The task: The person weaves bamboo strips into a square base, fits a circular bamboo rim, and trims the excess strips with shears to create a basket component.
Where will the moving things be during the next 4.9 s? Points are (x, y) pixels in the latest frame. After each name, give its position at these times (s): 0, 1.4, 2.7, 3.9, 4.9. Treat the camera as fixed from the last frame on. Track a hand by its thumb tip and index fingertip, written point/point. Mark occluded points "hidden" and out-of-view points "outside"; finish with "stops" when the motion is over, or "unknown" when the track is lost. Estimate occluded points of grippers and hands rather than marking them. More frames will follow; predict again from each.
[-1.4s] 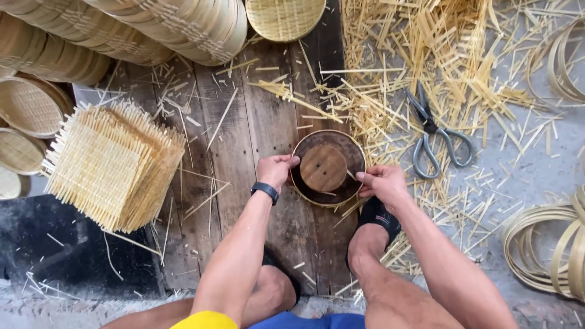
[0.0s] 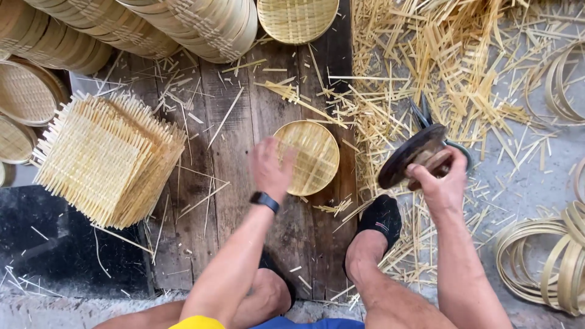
dark round wooden mold: (416, 157) (413, 163) (321, 137) hidden hidden
round woven bamboo tray: (305, 157) outside stops
woven bamboo mat (tray base): (91, 160) (91, 160) (47, 144) (313, 148) (313, 154)
left hand: (293, 148)/(276, 139) (326, 91)/(315, 72) (14, 150)/(14, 145) (278, 152)/(274, 148) (239, 131)/(231, 125)
right hand: (418, 168)/(437, 147) (416, 168)/(440, 143) (368, 159)/(364, 163) (362, 159)/(368, 153) outside

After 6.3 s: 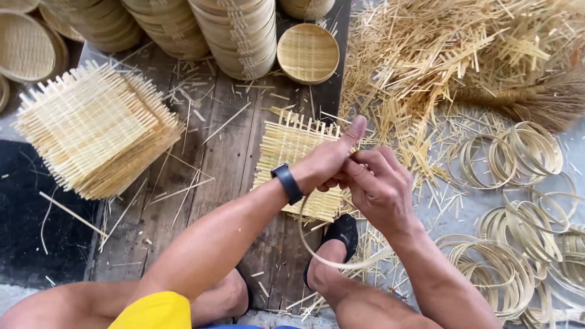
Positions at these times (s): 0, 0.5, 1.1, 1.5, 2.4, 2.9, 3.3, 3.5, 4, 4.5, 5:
woven bamboo mat (tray base): (300, 167) (300, 167) (300, 167) (300, 167) (300, 167) (300, 167) (297, 159) (304, 144) (291, 160) (293, 159) (296, 167)
thin bamboo rim hoop: (346, 222) (338, 180) (338, 146) (309, 156) (299, 165) (301, 164) (299, 172) (302, 161) (295, 176) stops
left hand: (348, 121)/(344, 171) (302, 123)/(317, 152) (290, 114)/(294, 133) (268, 135)/(274, 132) (268, 161)/(264, 156) (270, 165)/(265, 160) (274, 150)/(268, 146) (297, 135)/(302, 129) (294, 142)/(295, 143) (295, 133)/(291, 138) (294, 128)/(290, 133)
right hand: (342, 174)/(341, 166) (346, 159)/(358, 135) (397, 123)/(373, 147) (344, 159)/(348, 156) (332, 166)/(336, 163) (334, 169)/(339, 166) (308, 175)/(314, 157) (280, 200)/(280, 167) (304, 152)/(302, 143) (306, 136)/(307, 142) (328, 130)/(324, 135)

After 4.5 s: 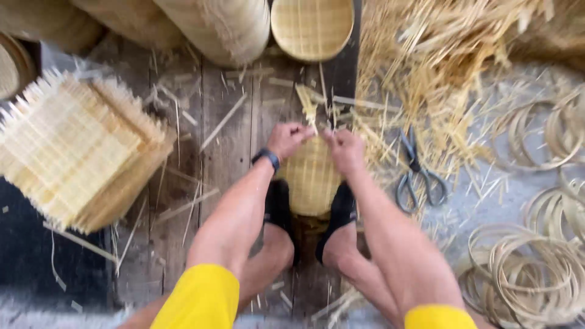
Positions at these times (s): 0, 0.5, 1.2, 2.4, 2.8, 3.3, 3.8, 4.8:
dark round wooden mold: hidden hidden (306, 182) (306, 186) (312, 191) (311, 188) (312, 196) (305, 198)
woven bamboo mat (tray base): (313, 172) (318, 184) (326, 218) (305, 211) (319, 212) (325, 212) (326, 216) (318, 215)
thin bamboo rim hoop: (313, 175) (316, 176) hidden hidden hidden hidden (307, 197) hidden
metal shears: (416, 171) (416, 171) (410, 175) (379, 204) (368, 205) (364, 187) (355, 182) (354, 182)
left hand: (312, 132)/(309, 136) (311, 125)/(306, 130) (298, 202)/(290, 185) (320, 208)/(301, 168) (330, 205)/(304, 167) (321, 211)/(311, 167) (307, 214)/(320, 174) (299, 220)/(326, 183)
right hand: (326, 137)/(328, 142) (351, 125)/(347, 128) (407, 196)/(431, 180) (366, 218)/(381, 223) (373, 215)/(387, 207) (372, 197)/(383, 190) (359, 193)/(383, 182) (380, 196)/(380, 181)

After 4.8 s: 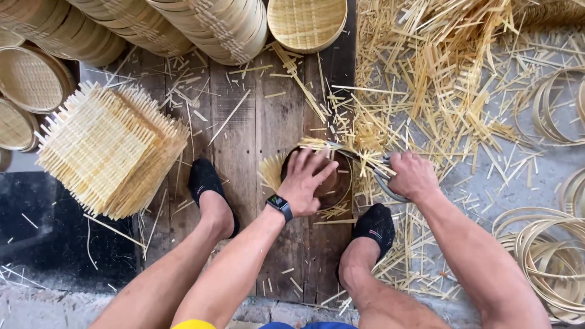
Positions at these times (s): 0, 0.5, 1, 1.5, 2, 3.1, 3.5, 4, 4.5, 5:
dark round wooden mold: (318, 177) (318, 174) (318, 177) (313, 177) (316, 174) (320, 183) (330, 192) (325, 190) (326, 186) (325, 174)
woven bamboo mat (tray base): (313, 177) (312, 173) (313, 174) (313, 174) (316, 174) (322, 181) (332, 190) (326, 190) (327, 186) (324, 178)
thin bamboo rim hoop: hidden hidden hidden (312, 177) (315, 175) (322, 181) (332, 188) (326, 190) (327, 186) (324, 177)
metal shears: (370, 163) (362, 163) (365, 165) (366, 163) (370, 162) (436, 153) stops
left hand: (314, 200)/(338, 162) (334, 188)/(301, 149) (333, 196)/(313, 148) (323, 209)/(329, 157) (337, 199)/(321, 151) (330, 148)/(321, 139) (352, 162)/(343, 160) (299, 174)/(296, 169) (303, 197)/(308, 195) (307, 190)/(309, 185)
right hand: (398, 176)/(398, 162) (370, 178)/(389, 161) (386, 175)/(393, 159) (382, 172)/(393, 166) (386, 172)/(397, 164) (414, 183)/(444, 170) (358, 183)/(362, 185) (356, 191)/(357, 192) (349, 203)/(347, 206) (347, 191)/(345, 188)

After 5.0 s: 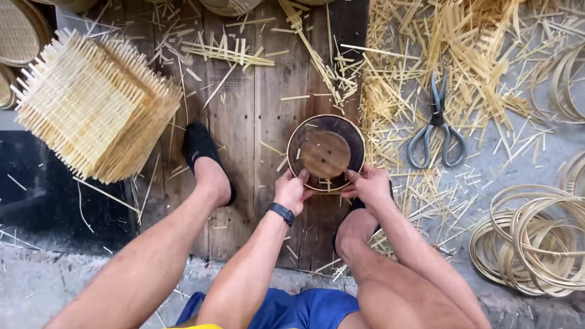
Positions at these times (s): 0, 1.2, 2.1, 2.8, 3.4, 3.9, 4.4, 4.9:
dark round wooden mold: (325, 153) (401, 174) (350, 175) (320, 161) (329, 159) stops
woven bamboo mat (tray base): (325, 154) (302, 140) outside outside outside outside outside outside
thin bamboo rim hoop: (325, 154) (302, 140) outside outside outside outside outside outside
square woven bamboo mat: (80, 104) (80, 104) (80, 104) (80, 104) (80, 104) (80, 104) (80, 104) (108, 101)
left hand: (306, 168)/(309, 163) (306, 132)/(293, 119) (321, 32)/(329, 22) (177, 99)/(154, 70) (329, 28)/(334, 21) (320, 30)/(331, 22) (330, 24)/(334, 3) (145, 145)/(113, 115)
right hand: (348, 170)/(346, 167) (426, 184)/(413, 169) (386, 191)/(369, 191) (348, 176)/(338, 180) (363, 199)/(359, 196) (365, 199)/(360, 195) (366, 196)/(362, 192) (367, 167)/(362, 168)

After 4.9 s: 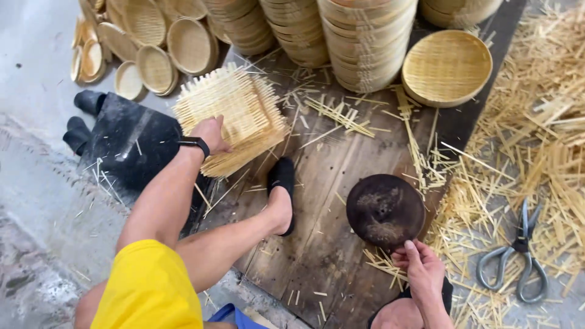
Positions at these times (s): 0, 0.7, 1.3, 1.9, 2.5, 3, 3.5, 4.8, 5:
square woven bamboo mat: (222, 110) (364, 176) (374, 206) (398, 209) stops
thin bamboo rim hoop: hidden hidden hidden outside outside outside outside (442, 219) (441, 234)
left hand: (230, 151)/(219, 120) (334, 213)/(349, 203) (340, 196)/(336, 194) (331, 166)/(322, 151) (354, 170)/(347, 152) (393, 191)/(389, 165) (398, 198)/(395, 176) (410, 173)/(415, 189) (403, 167)/(409, 183)
right hand: (409, 243)/(404, 242) (451, 236)/(423, 223) (404, 225)/(408, 223) outside outside outside outside (510, 201)/(500, 198) (536, 217)/(501, 231)

